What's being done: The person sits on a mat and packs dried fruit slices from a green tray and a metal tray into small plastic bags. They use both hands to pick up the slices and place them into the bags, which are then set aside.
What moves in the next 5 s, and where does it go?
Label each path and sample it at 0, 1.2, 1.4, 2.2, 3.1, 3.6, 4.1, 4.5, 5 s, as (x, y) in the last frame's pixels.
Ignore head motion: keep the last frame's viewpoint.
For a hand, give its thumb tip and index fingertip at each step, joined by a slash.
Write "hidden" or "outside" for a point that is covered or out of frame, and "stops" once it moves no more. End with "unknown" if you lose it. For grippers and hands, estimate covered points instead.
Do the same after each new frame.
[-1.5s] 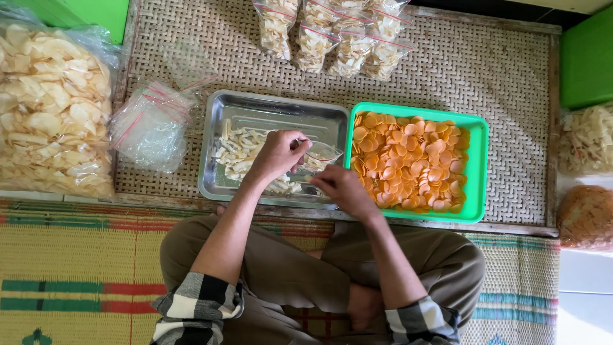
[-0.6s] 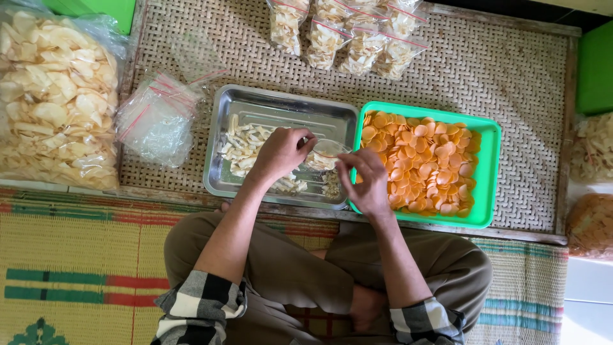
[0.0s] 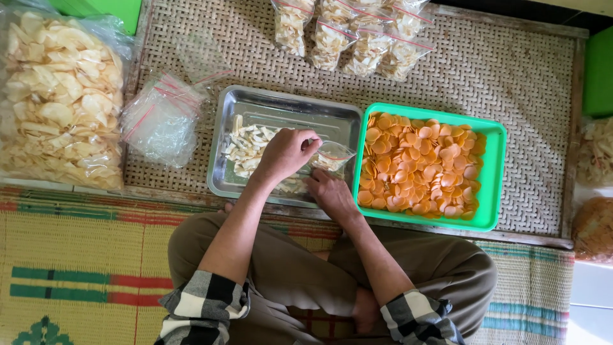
right hand: (309, 186)/(309, 185) (344, 156)/(344, 151) (303, 186)/(301, 176) (302, 180)/(301, 180) (304, 182)/(308, 181) (350, 160)/(353, 160) (342, 153)/(342, 152) stops

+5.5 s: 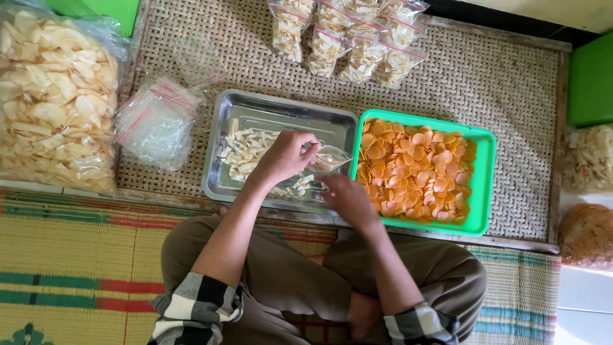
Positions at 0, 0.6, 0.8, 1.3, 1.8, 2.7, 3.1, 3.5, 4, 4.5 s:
right hand: (318, 194)/(315, 180) (315, 185)/(317, 185) (326, 188)/(327, 186) (341, 159)/(342, 158) (336, 158)/(340, 159) (365, 152)/(366, 149) (298, 188)/(299, 177) (295, 179)/(298, 182) (308, 189)/(309, 184) (328, 154)/(333, 152)

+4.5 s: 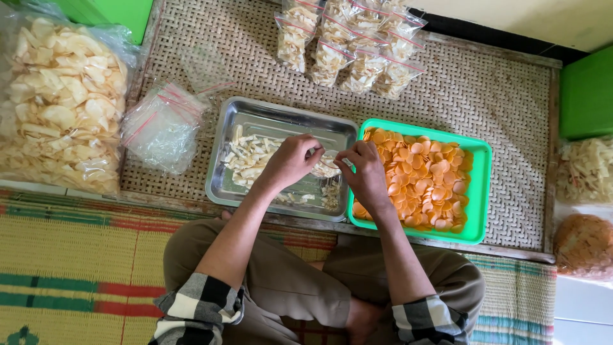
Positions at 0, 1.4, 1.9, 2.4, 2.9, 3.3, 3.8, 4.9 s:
right hand: (335, 161)/(339, 159) (308, 200)/(312, 200) (302, 205)/(309, 199) (307, 200)/(311, 202) (347, 164)/(349, 162) (336, 159)/(336, 157) (308, 203)/(310, 202) (298, 188)/(301, 186)

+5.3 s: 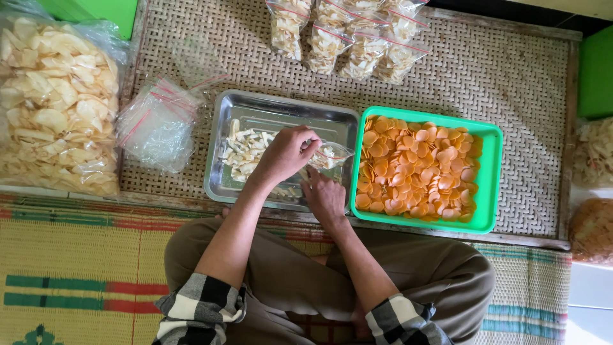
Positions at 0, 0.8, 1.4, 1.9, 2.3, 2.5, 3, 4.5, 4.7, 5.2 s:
small clear zip bag with pale slices: (330, 155) (330, 156) (329, 156) (329, 143) (330, 146) (331, 145) (332, 149) (329, 143) stops
left hand: (320, 144)/(319, 146) (320, 145)/(321, 145) (318, 144)/(319, 147) (316, 136)/(317, 138) (316, 140)/(318, 139) (317, 140)/(319, 139) (320, 141)/(318, 138) stops
right hand: (305, 184)/(309, 171) (353, 154)/(353, 151) (357, 177)/(351, 170) (306, 179)/(305, 169) (310, 182)/(312, 180) (320, 187)/(323, 185) (350, 153)/(351, 152) (305, 188)/(308, 175) (306, 185)/(310, 179) (343, 182)/(340, 176)

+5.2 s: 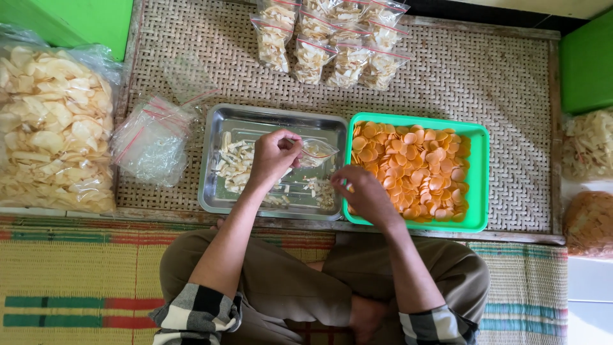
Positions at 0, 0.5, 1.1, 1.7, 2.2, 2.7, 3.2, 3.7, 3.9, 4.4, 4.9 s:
small clear zip bag with pale slices: (315, 152) (316, 154) (317, 155) (322, 157) (318, 153) (320, 154) (320, 156) (323, 157) (325, 158) (327, 157) (330, 155)
left hand: (302, 145)/(302, 143) (307, 145)/(308, 145) (306, 145)/(306, 145) (311, 147)/(310, 149) (305, 145)/(305, 146) (309, 146)/(309, 145) (309, 148)/(310, 147) (312, 150)/(313, 149) (317, 150)/(316, 150) stops
right hand: (333, 188)/(330, 182) (330, 156)/(331, 157) (323, 167)/(324, 156) (341, 163)/(335, 165) (319, 192)/(316, 181) (311, 196)/(311, 182) (312, 199)/(315, 190) (324, 188)/(330, 180) (332, 161)/(343, 159) (344, 154)/(347, 153) (304, 197)/(302, 184)

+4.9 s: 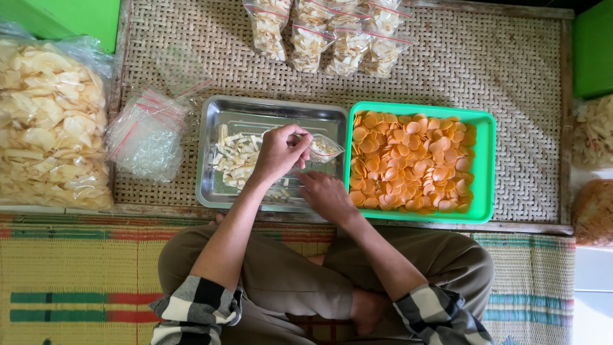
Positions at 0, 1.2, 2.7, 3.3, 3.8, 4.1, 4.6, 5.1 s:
right hand: (300, 191)/(297, 178) (322, 184)/(324, 182) (303, 177)/(296, 174) (311, 186)/(310, 185) (336, 146)/(337, 146) (325, 143)/(327, 143) (330, 181)/(325, 174) (291, 191)/(295, 180)

